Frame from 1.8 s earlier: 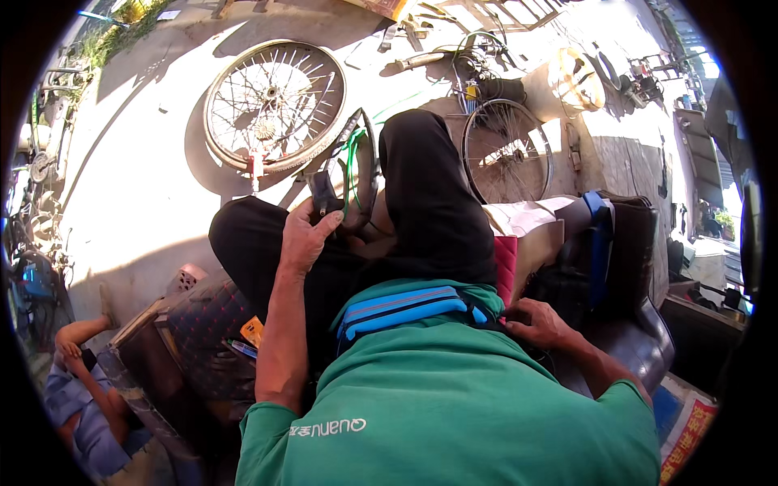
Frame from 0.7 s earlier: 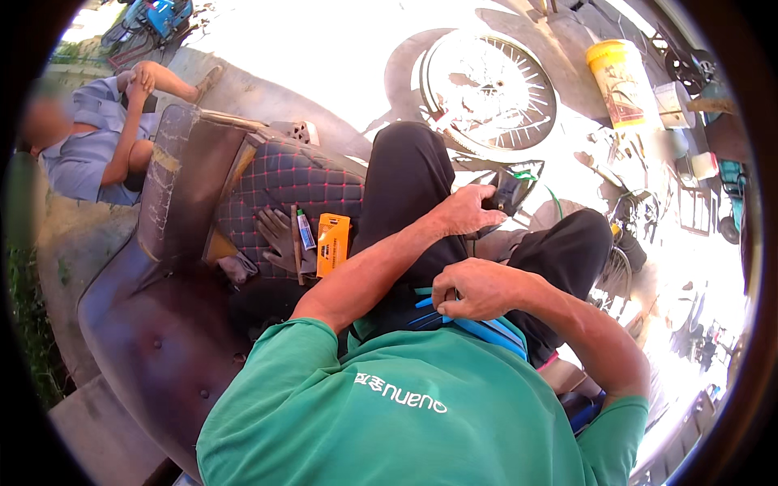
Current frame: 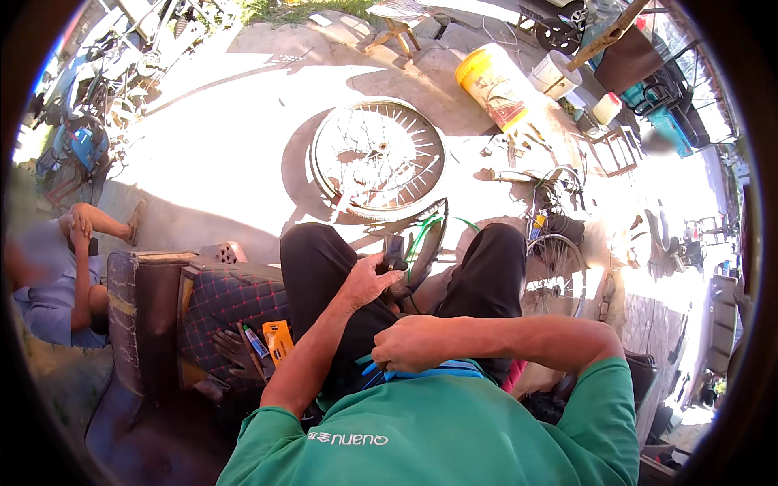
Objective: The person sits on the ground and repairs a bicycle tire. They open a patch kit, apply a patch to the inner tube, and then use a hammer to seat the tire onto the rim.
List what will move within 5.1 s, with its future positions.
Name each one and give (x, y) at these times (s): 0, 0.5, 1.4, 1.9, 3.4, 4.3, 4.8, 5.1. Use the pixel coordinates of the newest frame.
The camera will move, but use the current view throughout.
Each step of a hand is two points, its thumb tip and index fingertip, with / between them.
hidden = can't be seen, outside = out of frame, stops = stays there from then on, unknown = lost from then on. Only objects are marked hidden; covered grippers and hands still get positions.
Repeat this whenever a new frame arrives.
black bicycle inner tube: (394, 253) (391, 251) (393, 254) (397, 254) (402, 245) (352, 260) (382, 263) (383, 266)
orange patch kit box: (278, 341) (278, 341) (278, 341) (278, 341) (280, 348) (312, 316) (329, 303) (329, 304)
foil sheet of tire patches: hidden hidden hidden hidden hidden (302, 354) (302, 321) (302, 320)
left hand: (400, 274)/(398, 264) (398, 275)/(398, 266) (399, 277)/(401, 261) (405, 276)/(404, 270) (272, 351)/(265, 347) (313, 328)/(312, 307) (304, 331)/(301, 322) (306, 328)/(305, 327)
right hand: (392, 365)/(389, 361) (493, 373)/(494, 368) (441, 396)/(433, 386) (422, 382)/(418, 366) (397, 273)/(397, 252) (342, 296)/(344, 262) (368, 293)/(375, 271) (367, 295)/(374, 270)

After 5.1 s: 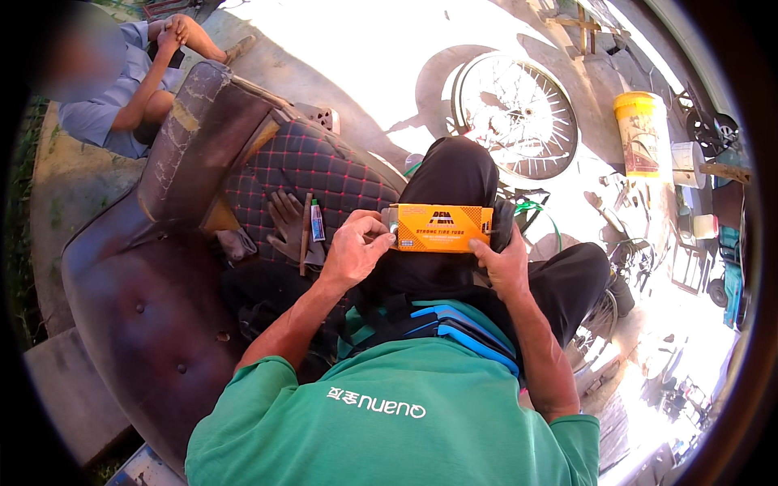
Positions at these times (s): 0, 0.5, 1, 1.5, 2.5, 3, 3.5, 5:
black bicycle inner tube: (502, 222) (501, 223) (498, 230) (486, 228) (458, 218) (483, 219) (510, 230) (519, 226)
orange patch kit box: (441, 228) (441, 228) (441, 231) (440, 230) (433, 243) (352, 250) (348, 261) (348, 261)
foil sheet of tire patches: (390, 226) (392, 227) (382, 231) (367, 237) hidden hidden (280, 278) (459, 235)
left hand: (390, 236)/(386, 235) (386, 230)/(385, 224) (363, 214)/(364, 211) (357, 233)/(355, 229) (354, 244)/(359, 219) (301, 269)/(299, 270) (257, 278)/(257, 274) (458, 243)/(462, 226)
right hand: (472, 240)/(488, 220) (471, 241)/(488, 224) (469, 245)/(484, 227) (460, 248)/(483, 224) (430, 246)/(451, 217) (463, 235)/(465, 222) (496, 238)/(484, 222) (488, 237)/(493, 198)

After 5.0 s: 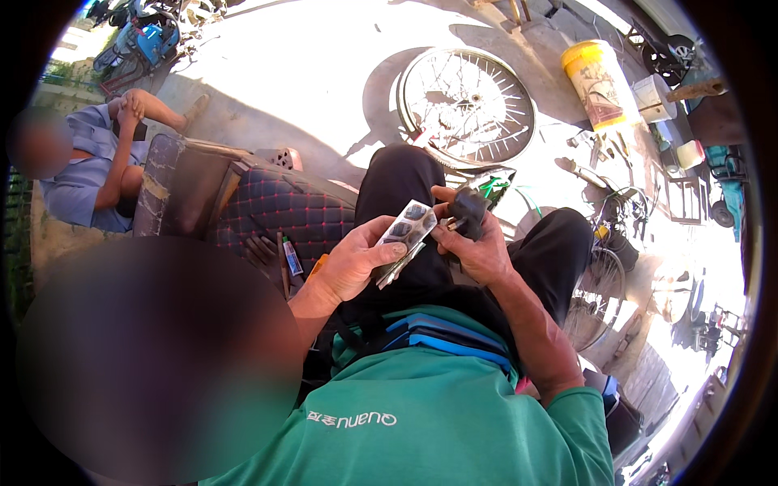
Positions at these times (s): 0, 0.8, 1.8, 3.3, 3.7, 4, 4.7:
black bicycle inner tube: (467, 211) (467, 213) (454, 223) (430, 223) (433, 221) (437, 217) (446, 218)
foil sheet of tire patches: (406, 237) (402, 256) (400, 246) (399, 275) (395, 282) (405, 281) (401, 278)
left hand: (403, 245)/(411, 228) (391, 246)/(411, 234) (388, 223)/(396, 211) (390, 267)/(392, 245) (398, 248)/(401, 243) (404, 247)/(406, 242) (409, 233)/(407, 234)
right hand: (436, 231)/(435, 192) (438, 234)/(435, 197) (425, 247)/(423, 207) (409, 259)/(401, 222) (412, 255)/(407, 212) (418, 250)/(408, 210) (420, 240)/(421, 200)

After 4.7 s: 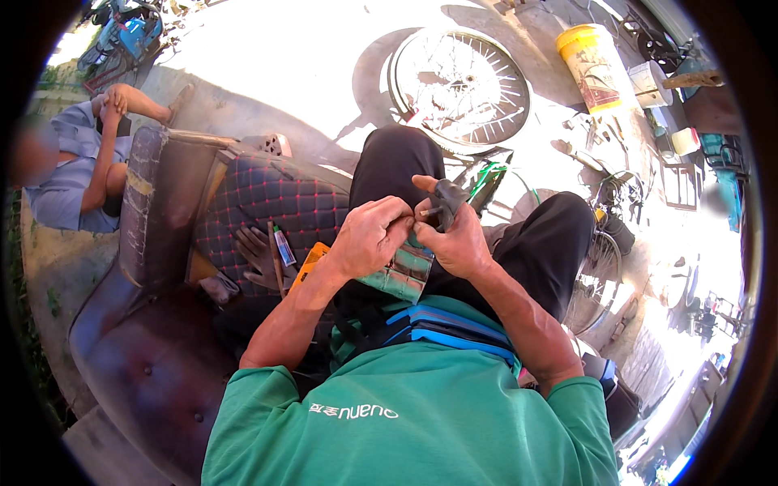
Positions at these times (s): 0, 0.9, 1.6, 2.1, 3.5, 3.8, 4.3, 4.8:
black bicycle inner tube: (446, 203) (446, 188) (455, 197) (460, 201) (460, 209) (461, 209) (485, 204) (474, 205)
foil sheet of tire patches: (401, 267) (401, 261) (423, 259) (411, 264) (438, 267) (428, 282) (306, 257) (333, 275)
single orange-and-black tire patch: hidden hidden hidden hidden hidden hidden (462, 216) (445, 213)
left hand: (408, 219)/(406, 220) (403, 209)/(405, 212) (420, 237)/(418, 229) (420, 234)/(419, 227) (423, 252)/(423, 250) (416, 250)/(414, 249) (284, 253)/(292, 250) (325, 271)/(319, 265)
right hand: (420, 226)/(419, 184) (417, 210)/(418, 175) (430, 224)/(428, 196) (429, 222)/(429, 202) (430, 228)/(427, 203) (435, 226)/(432, 198) (463, 200)/(463, 184) (447, 212)/(446, 191)

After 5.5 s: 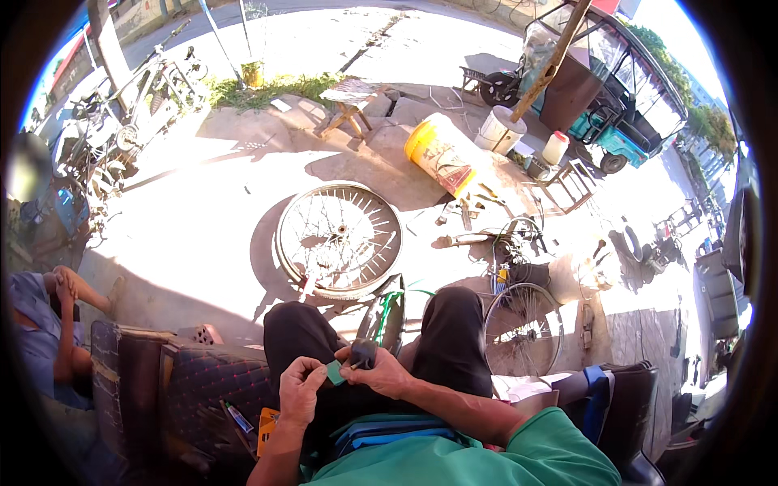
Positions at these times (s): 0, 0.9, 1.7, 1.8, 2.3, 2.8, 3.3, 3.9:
black bicycle inner tube: (362, 355) (365, 344) (370, 342) (369, 343) (369, 344) (370, 342) (369, 342) (368, 372)
single orange-and-black tire patch: (334, 372) (346, 362) (337, 358) (336, 359) (341, 355) (341, 354) (333, 359) (333, 353)
left hand: (322, 367)/(322, 367) (337, 368)/(341, 359) (326, 359)/(325, 348) (327, 359)/(325, 348) (331, 355)/(327, 348) (335, 362)/(334, 356) (324, 359)/(327, 361) (319, 347)/(329, 350)
right hand: (342, 373)/(337, 357) (350, 350)/(342, 349) (352, 363)/(343, 343) (352, 362)/(343, 343) (350, 361)/(343, 340) (346, 358)/(345, 337) (347, 362)/(343, 338) (363, 402)/(340, 384)

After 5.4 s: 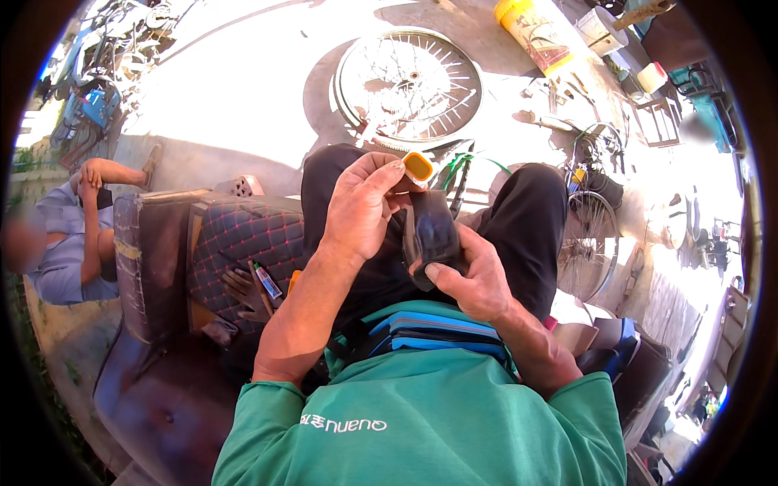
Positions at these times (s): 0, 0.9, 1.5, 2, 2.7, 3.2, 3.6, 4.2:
black bicycle inner tube: (432, 231) (455, 235) (457, 238) (456, 239) (461, 246) (462, 243) (447, 235) (436, 209)
single orange-and-black tire patch: (418, 166) (449, 197) (458, 206) (463, 210) (464, 223) (462, 228) (450, 220) (438, 214)
left hand: (394, 164)/(405, 164) (425, 204)/(426, 196) (432, 211)/(433, 204) (437, 214)/(439, 209) (445, 238)/(449, 232) (438, 248)/(445, 236) (431, 234)/(422, 223) (445, 212)/(451, 206)
right hand: (431, 269)/(422, 242) (454, 265)/(436, 222) (453, 268)/(436, 228) (451, 266)/(435, 231) (450, 266)/(433, 226) (455, 256)/(434, 226) (456, 229)/(435, 212) (436, 235)/(427, 235)

